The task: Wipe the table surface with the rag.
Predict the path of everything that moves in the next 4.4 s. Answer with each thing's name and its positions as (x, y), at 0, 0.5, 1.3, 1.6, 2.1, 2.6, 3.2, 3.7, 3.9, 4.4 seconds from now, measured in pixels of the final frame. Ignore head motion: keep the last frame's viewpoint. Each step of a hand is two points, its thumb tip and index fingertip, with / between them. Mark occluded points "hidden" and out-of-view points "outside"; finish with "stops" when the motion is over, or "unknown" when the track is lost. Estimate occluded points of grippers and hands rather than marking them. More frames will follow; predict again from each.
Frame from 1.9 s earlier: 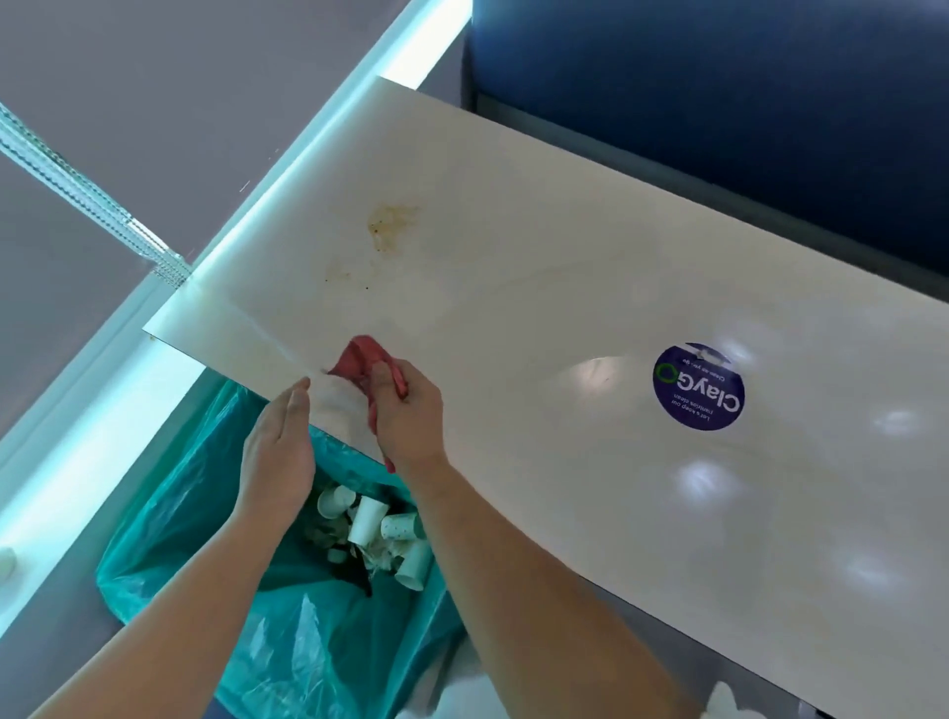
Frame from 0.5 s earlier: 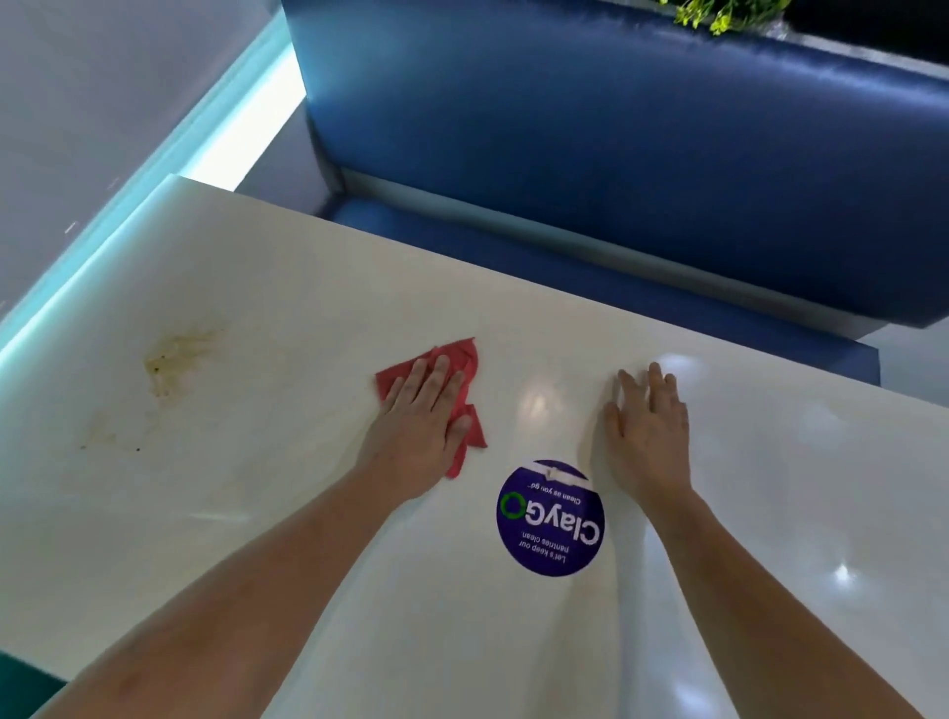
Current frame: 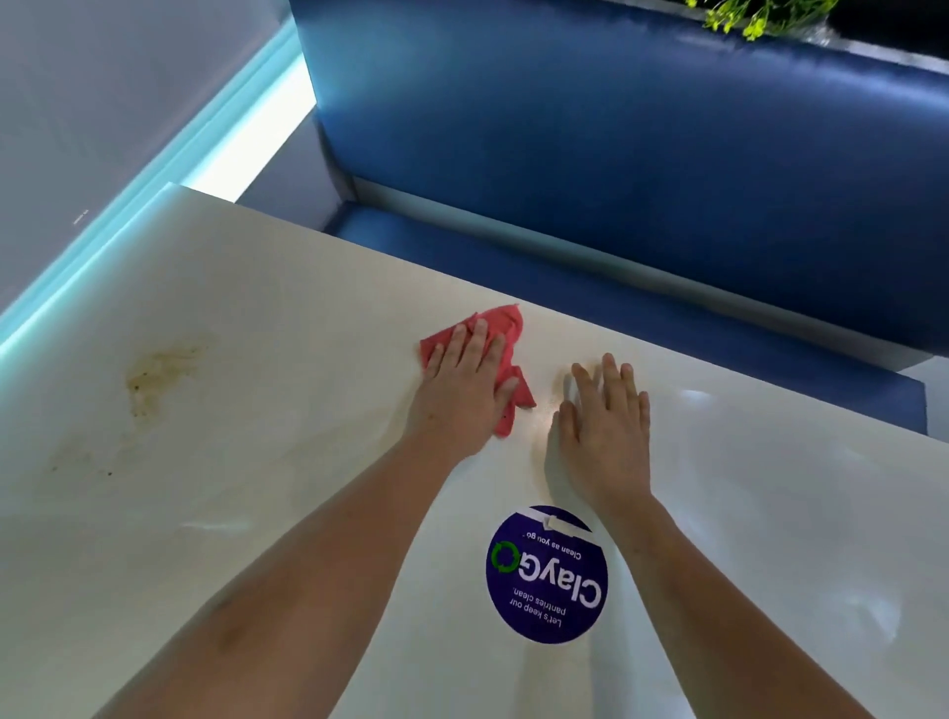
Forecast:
red rag: (479, 356) (298, 428) (101, 533) (214, 519) (218, 535) (251, 311) (185, 345) (217, 374) (132, 359) (223, 338)
left hand: (516, 379)/(500, 331) (328, 439)/(312, 397) outside outside outside outside outside outside stops
right hand: (572, 400)/(582, 366) (383, 403)/(397, 353) (46, 584)/(102, 502) (176, 560)/(222, 487) (177, 577)/(227, 504) (211, 319)/(260, 291) (140, 364)/(194, 321) (173, 396)/(221, 355) (88, 395)/(121, 353) (185, 367)/(193, 328)

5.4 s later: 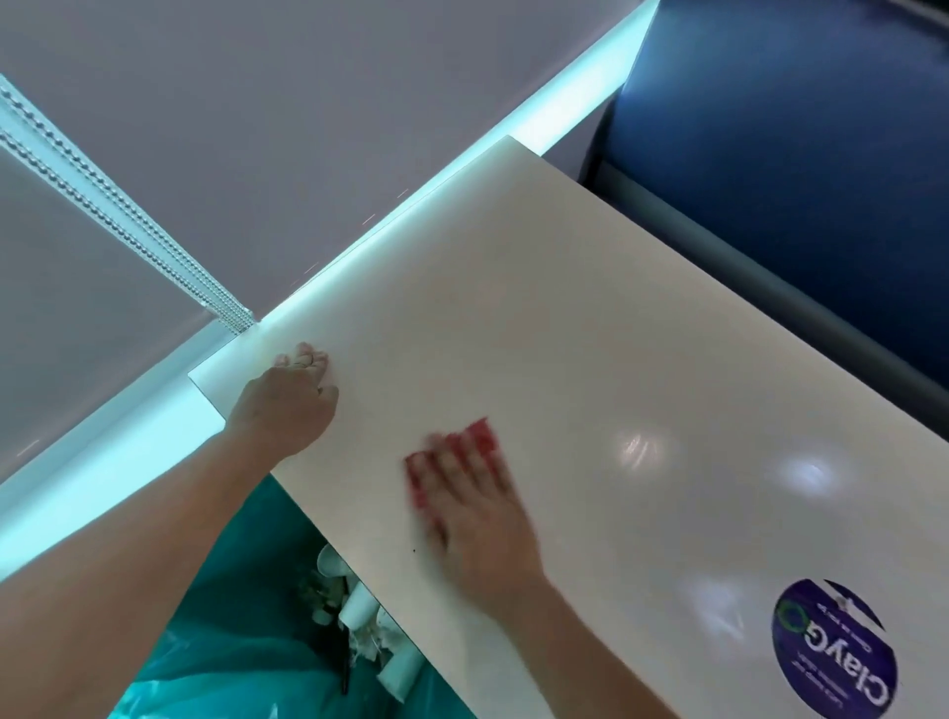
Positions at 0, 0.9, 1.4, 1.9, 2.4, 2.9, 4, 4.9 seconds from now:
red rag: (454, 463) (398, 431) (331, 417) (363, 436) (230, 370) (384, 247) (638, 307) (381, 329)
left hand: (322, 384)/(318, 349) (295, 481)/(293, 452) (258, 513)/(256, 474) (389, 474)/(374, 416) (275, 388)/(236, 351) (412, 269)/(391, 235) (594, 284)/(612, 246) (338, 336)/(353, 327)
right hand: (432, 502)/(430, 451) (375, 465)/(368, 422) (297, 451)/(303, 404) (417, 433)/(414, 414) (474, 358)/(481, 339) (559, 297)/(570, 267) (642, 317)/(663, 292) (363, 360)/(362, 320)

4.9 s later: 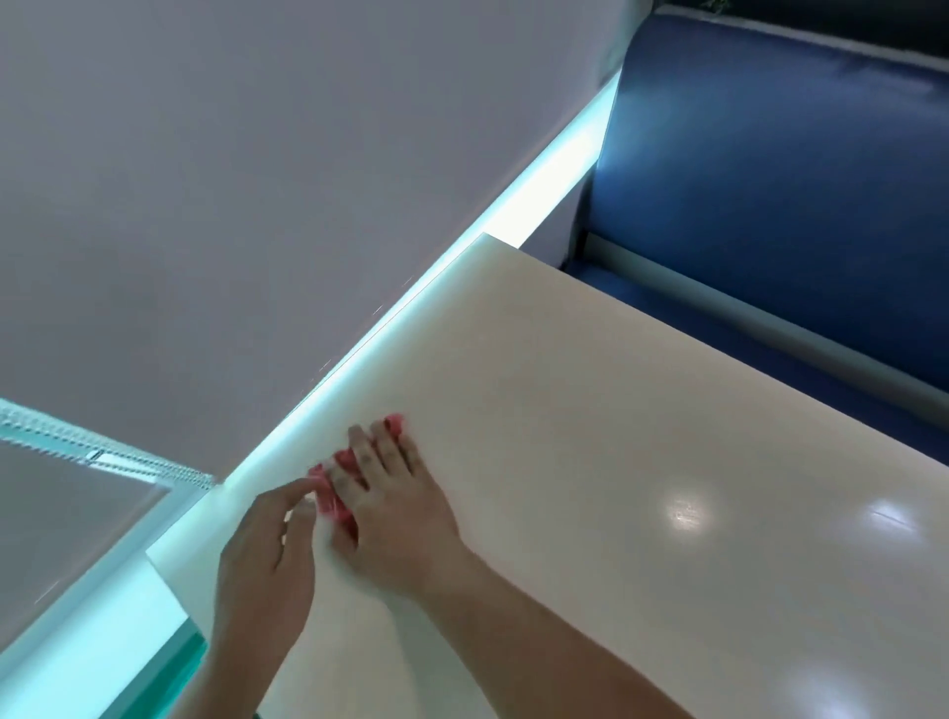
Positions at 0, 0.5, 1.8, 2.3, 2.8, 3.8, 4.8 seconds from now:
red rag: (360, 471) (503, 376) outside outside outside outside outside
left hand: (301, 501)/(320, 484) (335, 535)/(346, 508) outside outside outside outside outside
right hand: (339, 516)/(338, 462) (473, 391)/(478, 363) outside outside outside outside outside

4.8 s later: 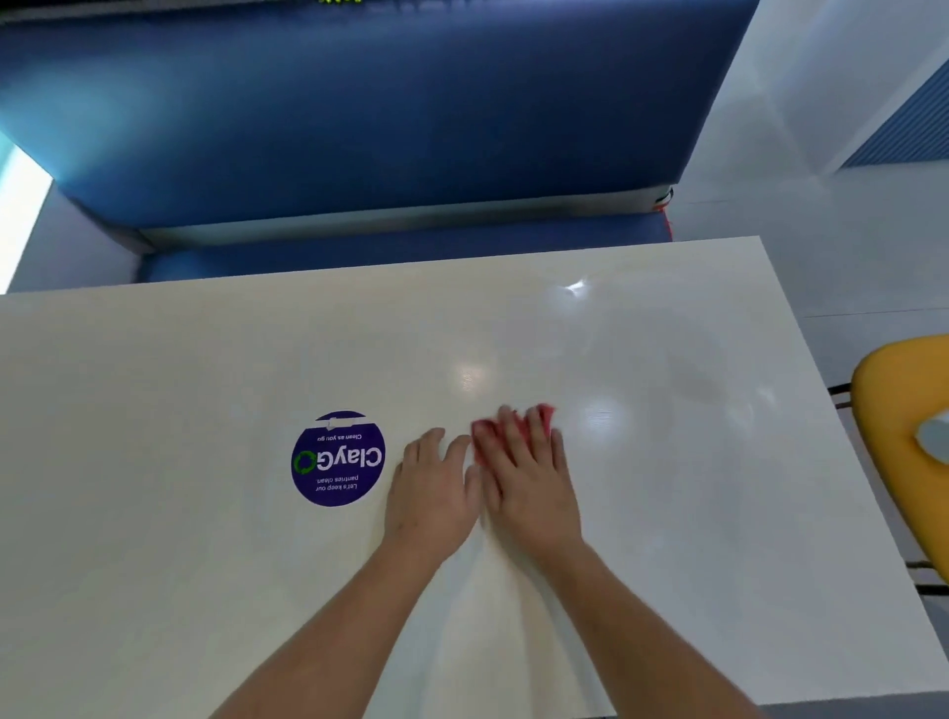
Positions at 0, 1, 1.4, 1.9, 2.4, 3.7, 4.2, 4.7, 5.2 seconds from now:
red rag: (513, 431) (582, 301) (563, 371) (799, 426) (741, 455) (559, 586) (271, 622) (160, 661) (87, 668)
left hand: (471, 465)/(461, 437) (456, 406)/(436, 367) (466, 397)/(439, 369) (578, 477)/(571, 431) (616, 531)/(610, 482) (584, 628)/(568, 556) (296, 658)/(282, 592) (147, 691)/(127, 618) (72, 713)/(64, 642)
right hand: (492, 466)/(487, 426) (557, 308)/(566, 281) (533, 384)/(540, 355) (760, 429)/(773, 400) (705, 469)/(709, 428) (636, 578)/(632, 544) (356, 634)/(377, 639) (201, 669)/(199, 616) (160, 666)/(158, 614)

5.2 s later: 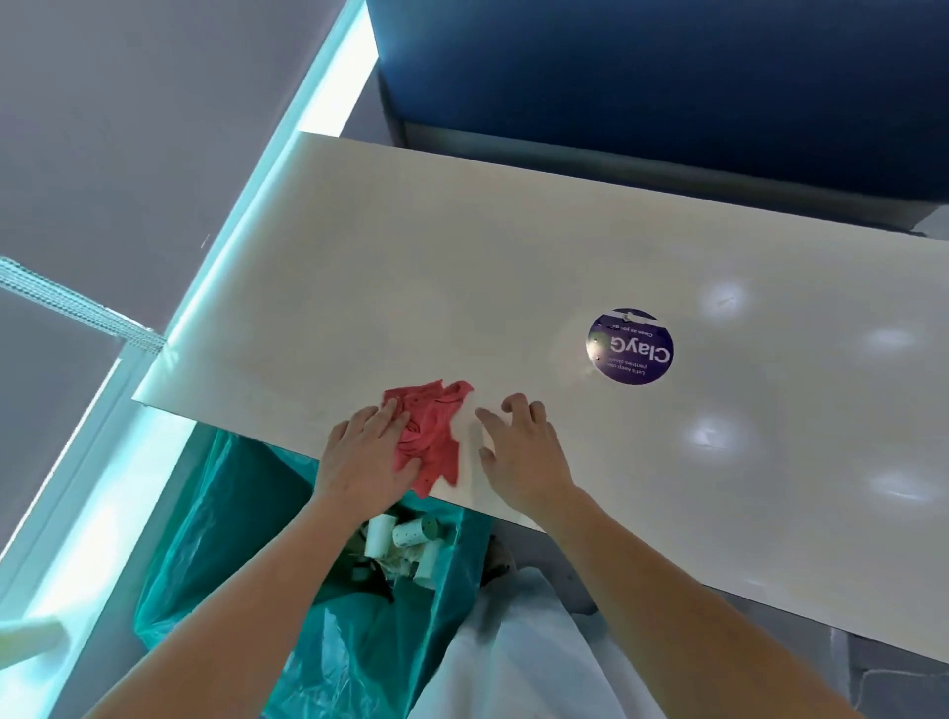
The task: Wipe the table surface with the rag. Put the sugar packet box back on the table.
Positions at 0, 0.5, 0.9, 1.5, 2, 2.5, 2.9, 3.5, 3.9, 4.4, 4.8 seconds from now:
red rag: (426, 430) (289, 418) (327, 426) (642, 423) outside outside outside outside outside outside outside
left hand: (422, 454)/(405, 408) (322, 439)/(289, 409) (330, 454)/(333, 415) (649, 457)/(641, 389) outside outside outside outside outside outside outside
right hand: (484, 447)/(482, 411) (444, 428)/(441, 396) (433, 432)/(427, 388) (645, 436)/(634, 407) outside outside outside outside outside outside outside

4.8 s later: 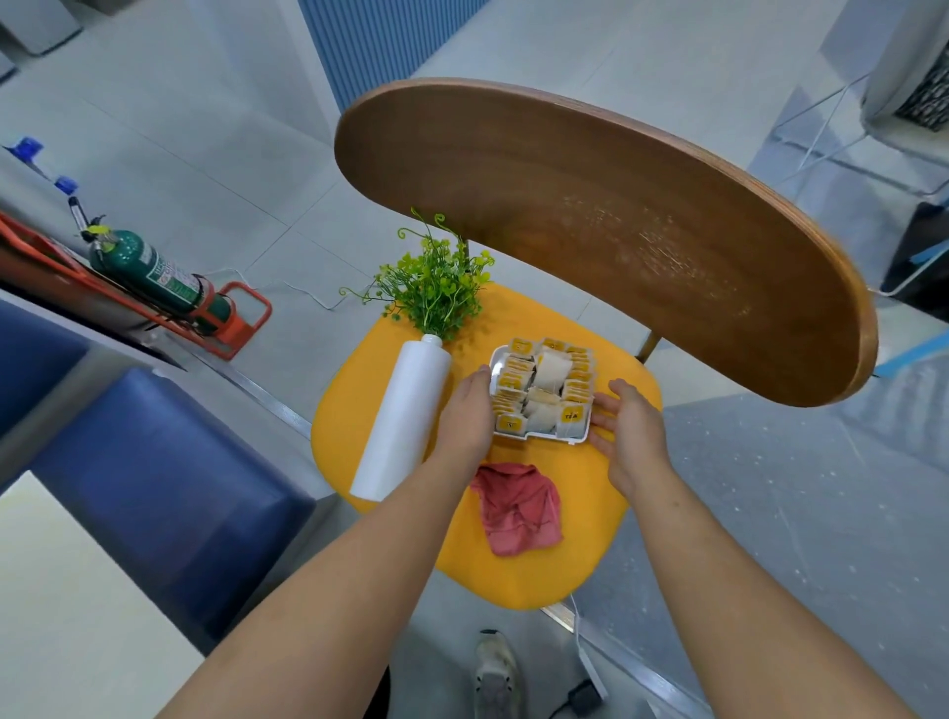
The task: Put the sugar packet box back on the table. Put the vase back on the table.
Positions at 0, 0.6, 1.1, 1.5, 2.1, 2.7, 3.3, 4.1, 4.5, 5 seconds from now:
white box of yellow sugar packets: (541, 391) (525, 400) outside outside hidden hidden hidden hidden hidden hidden
left hand: (486, 367)/(490, 367) (450, 380)/(474, 388) outside outside unknown
right hand: (616, 386)/(606, 383) (604, 389)/(584, 392) (275, 697)/(325, 594) outside outside unknown

